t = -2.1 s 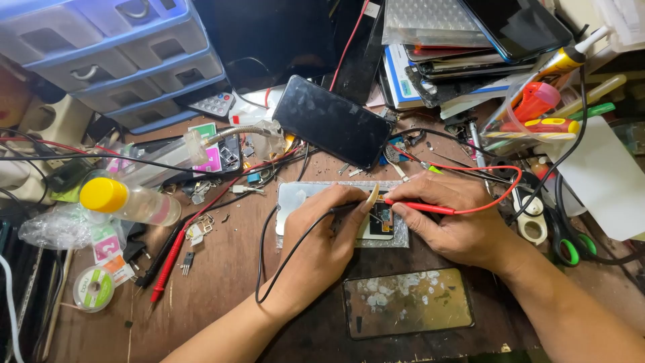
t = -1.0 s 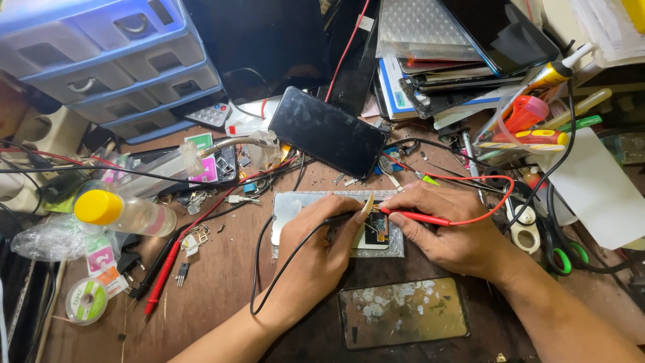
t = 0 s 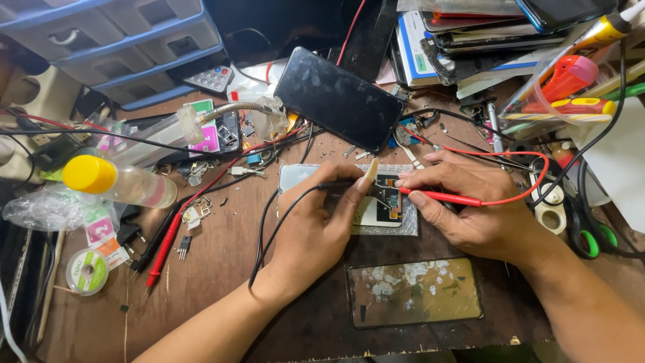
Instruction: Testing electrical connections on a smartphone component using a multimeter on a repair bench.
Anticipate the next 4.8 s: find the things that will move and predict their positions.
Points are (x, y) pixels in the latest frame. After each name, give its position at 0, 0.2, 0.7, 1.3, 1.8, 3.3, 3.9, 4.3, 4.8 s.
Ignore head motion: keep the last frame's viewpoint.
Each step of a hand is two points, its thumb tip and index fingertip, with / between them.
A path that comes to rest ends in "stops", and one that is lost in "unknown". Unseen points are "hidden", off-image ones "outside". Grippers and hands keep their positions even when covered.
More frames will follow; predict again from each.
red multimeter probe: (441, 197) (449, 197) (433, 225) (435, 221) (439, 213) (427, 210) (428, 205) (424, 201) (423, 202)
black multimeter probe: (339, 185) (320, 171) (304, 170) (293, 176) (298, 181) (330, 194) (344, 204) (344, 207) (348, 213)
left hand: (363, 181)/(366, 180) (344, 164)/(346, 171) (327, 162)/(327, 167) (315, 169)/(315, 169) (318, 175)/(317, 170) (351, 190)/(353, 179) (363, 200)/(362, 193) (361, 200)/(361, 198) (365, 201)/(364, 203)
right hand: (417, 196)/(408, 184) (420, 194)/(409, 188) (404, 232)/(390, 223) (409, 225)/(396, 215) (409, 216)/(396, 204) (401, 214)/(385, 204) (400, 208)/(389, 197) (393, 204)/(385, 193) (393, 203)/(382, 195)

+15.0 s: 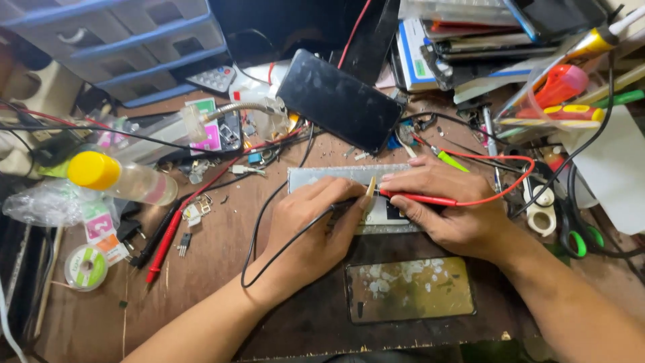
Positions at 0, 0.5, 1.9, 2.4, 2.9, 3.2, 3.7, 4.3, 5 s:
red multimeter probe: (418, 198) (416, 200) (416, 202) (418, 201) (418, 201) (419, 201) (420, 202) (420, 201) (453, 188)
right hand: (395, 201)/(384, 189) (390, 203)/(385, 187) (392, 205)/(383, 193) (393, 203)/(384, 192) (393, 202)/(383, 191) (393, 202)/(383, 191) (393, 202)/(384, 193) (393, 201)/(383, 193) (420, 180)/(414, 181)

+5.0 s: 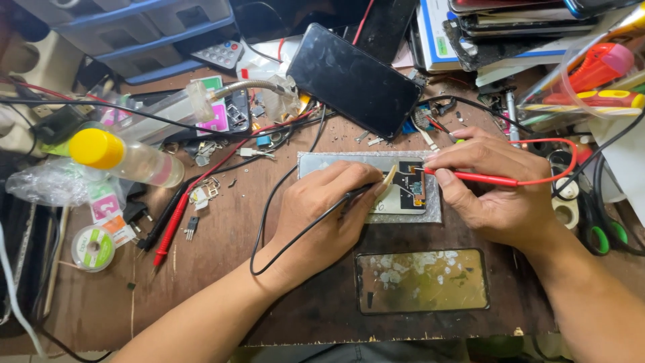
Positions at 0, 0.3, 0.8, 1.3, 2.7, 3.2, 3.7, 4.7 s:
red multimeter probe: (474, 176) (478, 176) (468, 176) (461, 178) stops
right hand: (439, 167)/(432, 168) (443, 166)/(437, 168) (437, 170)/(430, 167) (430, 173)/(426, 169) (430, 174)/(423, 171) (433, 174)/(426, 170) (431, 172)/(419, 167) (428, 172)/(420, 169)

